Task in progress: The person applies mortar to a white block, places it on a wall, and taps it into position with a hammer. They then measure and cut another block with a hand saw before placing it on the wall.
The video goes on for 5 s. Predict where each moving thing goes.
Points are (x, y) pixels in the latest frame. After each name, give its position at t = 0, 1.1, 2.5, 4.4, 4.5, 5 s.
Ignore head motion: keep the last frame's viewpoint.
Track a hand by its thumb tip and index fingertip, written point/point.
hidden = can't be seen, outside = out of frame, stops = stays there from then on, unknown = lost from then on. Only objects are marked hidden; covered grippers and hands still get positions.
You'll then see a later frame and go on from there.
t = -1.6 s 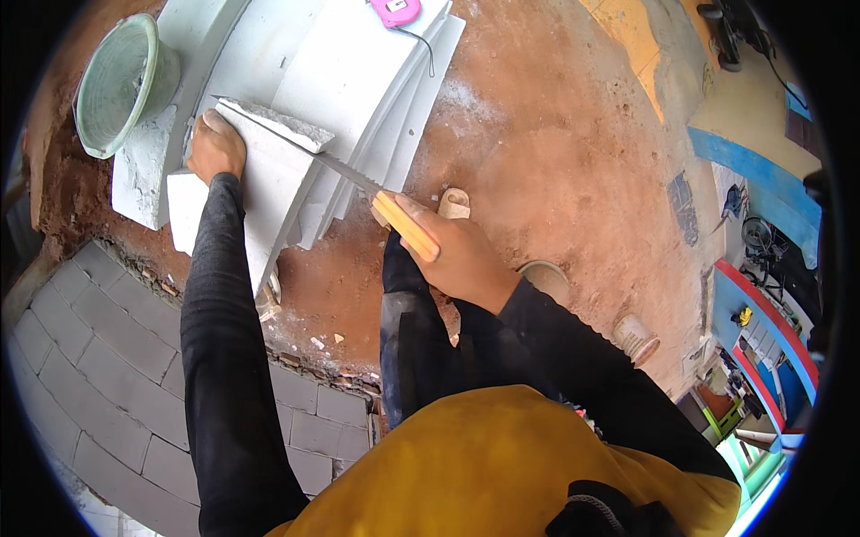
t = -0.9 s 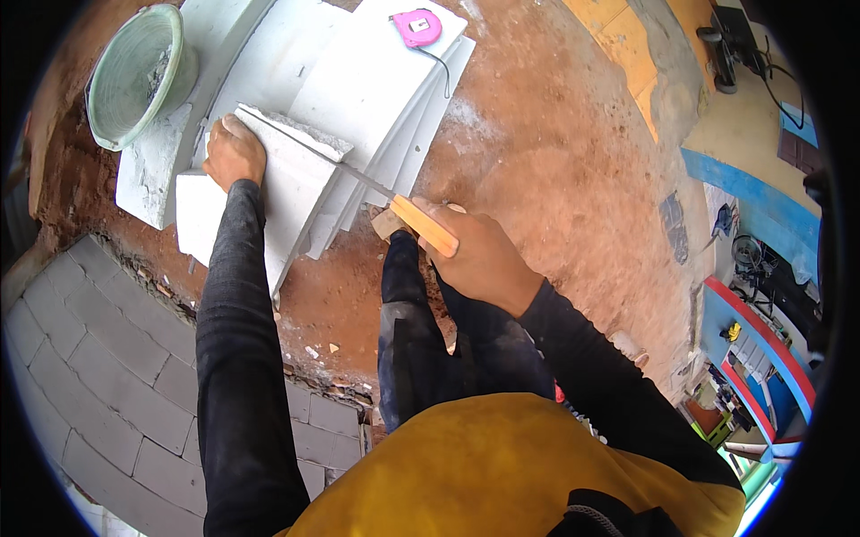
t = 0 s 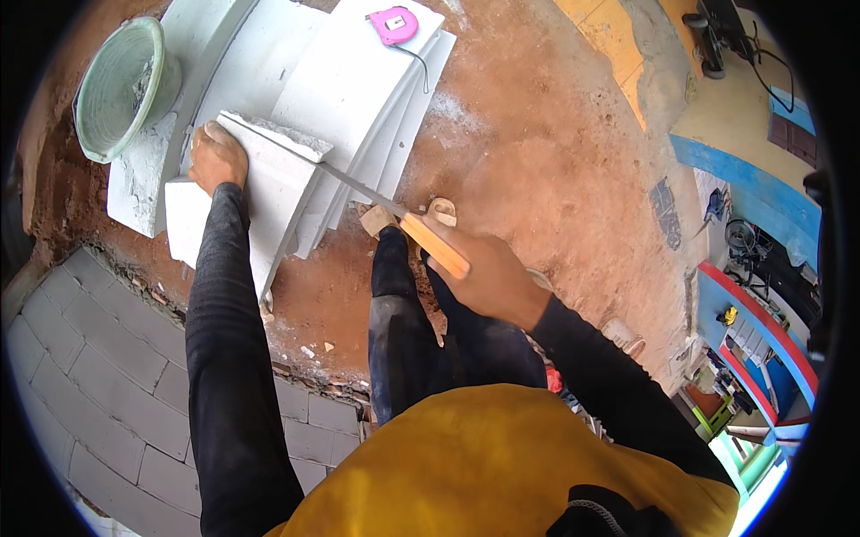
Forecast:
hand saw with orange handle: (360, 188) (317, 155) (322, 80) hidden hidden hidden
white lightweight concrete block: (271, 193) (264, 200) (260, 187) outside stops
left hand: (211, 122)/(211, 130) (208, 124)/(206, 130) (252, 260)/(278, 249) (405, 530)/(405, 525) (400, 532)/(400, 527) outside
right hand: (437, 259)/(421, 215) (375, 214)/(368, 181) (310, 159)/(350, 121) outside stops

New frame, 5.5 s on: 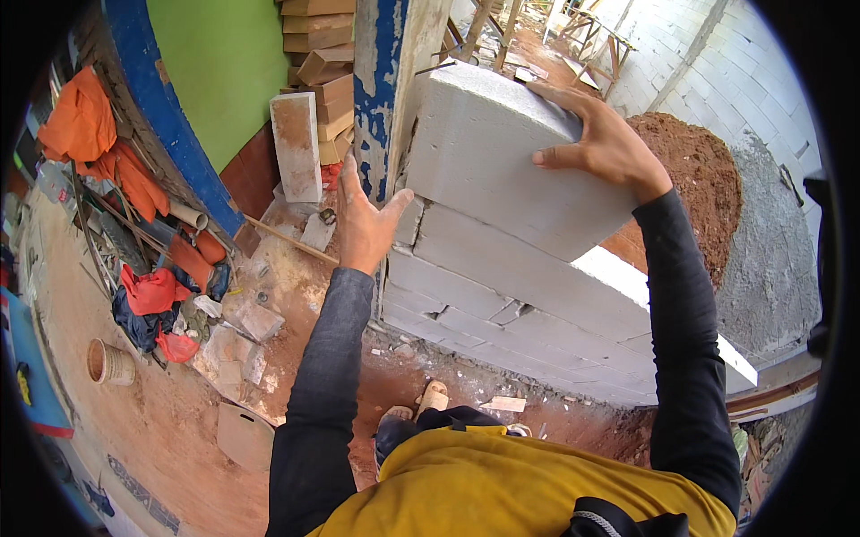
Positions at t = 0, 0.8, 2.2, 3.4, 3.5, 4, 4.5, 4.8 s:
white lightweight concrete block: (513, 158) (503, 182) (484, 186) (498, 180) (497, 182) (502, 178) (507, 175) (510, 167)
left hand: (407, 196)/(346, 160) (355, 159)/(313, 135) (379, 134)/(322, 124) (392, 132)/(340, 131) (395, 133)/(345, 126) (397, 141)/(348, 127) (397, 145)/(341, 133) (401, 149)/(330, 140)
right hand: (542, 163)/(536, 92) (568, 230)/(601, 175) (667, 233)/(645, 193) (663, 212)/(629, 178) (646, 204)/(607, 168) (647, 202)/(608, 166) (651, 199)/(612, 165) (687, 205)/(662, 175)

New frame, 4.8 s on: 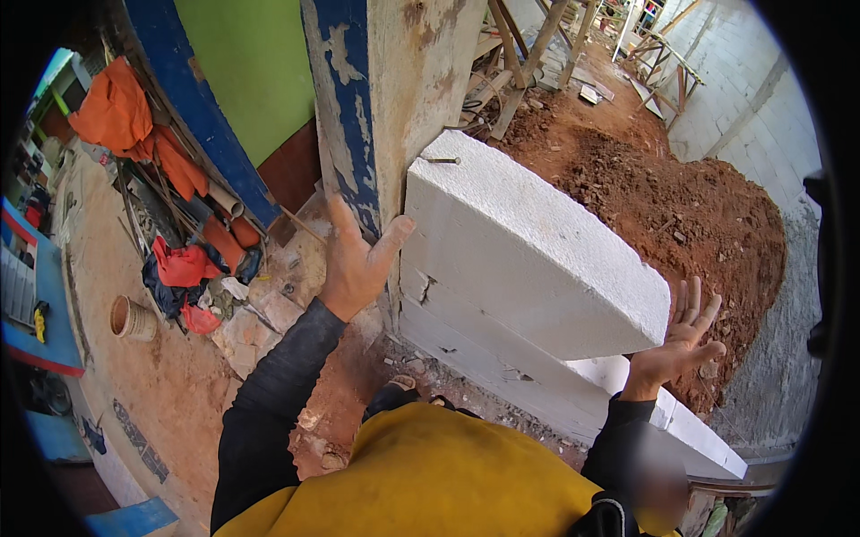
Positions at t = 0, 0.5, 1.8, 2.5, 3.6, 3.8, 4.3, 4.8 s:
white lightweight concrete block: (532, 250) (526, 251) (519, 262) (543, 245) (475, 245) (450, 255) (511, 245) (533, 258)
left hand: (407, 223)/(341, 191) (397, 223)/(336, 192) (348, 248)/(313, 210) (388, 214)/(326, 186) (390, 246)/(380, 175) (317, 188)/(350, 106) (419, 191)/(411, 126) (403, 183)/(344, 105)
right hand: (714, 338)/(704, 280) (725, 345)/(712, 273) (686, 345)/(650, 257) (716, 355)/(696, 269) (726, 324)/(701, 266) (754, 356)/(742, 313) (706, 283)/(663, 234) (644, 311)/(624, 283)

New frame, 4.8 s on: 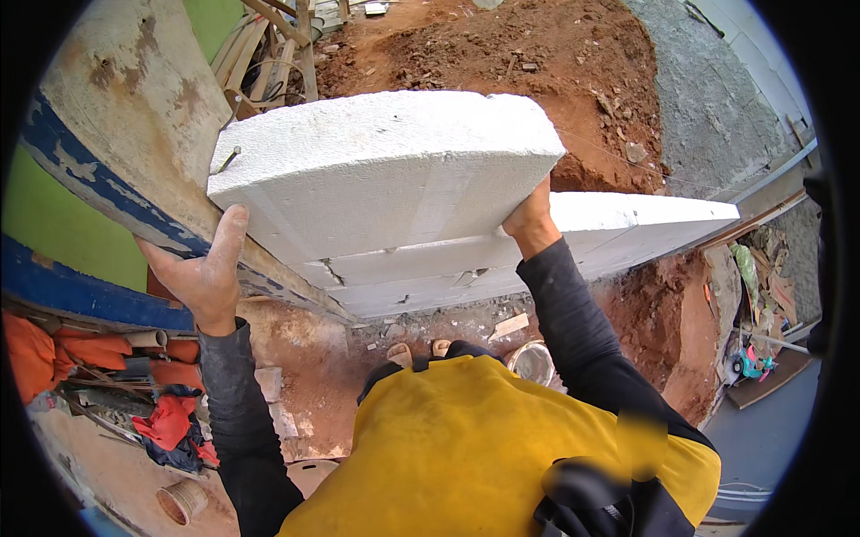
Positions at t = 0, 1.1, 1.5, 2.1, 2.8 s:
white lightweight concrete block: (390, 175) (373, 181) (372, 170) (303, 216) (300, 231)
left hand: (231, 208)/(141, 188) (220, 236)/(148, 195) (183, 241)/(158, 186) (184, 247)/(178, 161) (263, 230)/(184, 204)
right hand: (534, 143)/(498, 133) (614, 126)/(556, 90) (601, 104)/(531, 71) (551, 88)/(521, 15) (438, 216)/(362, 83)

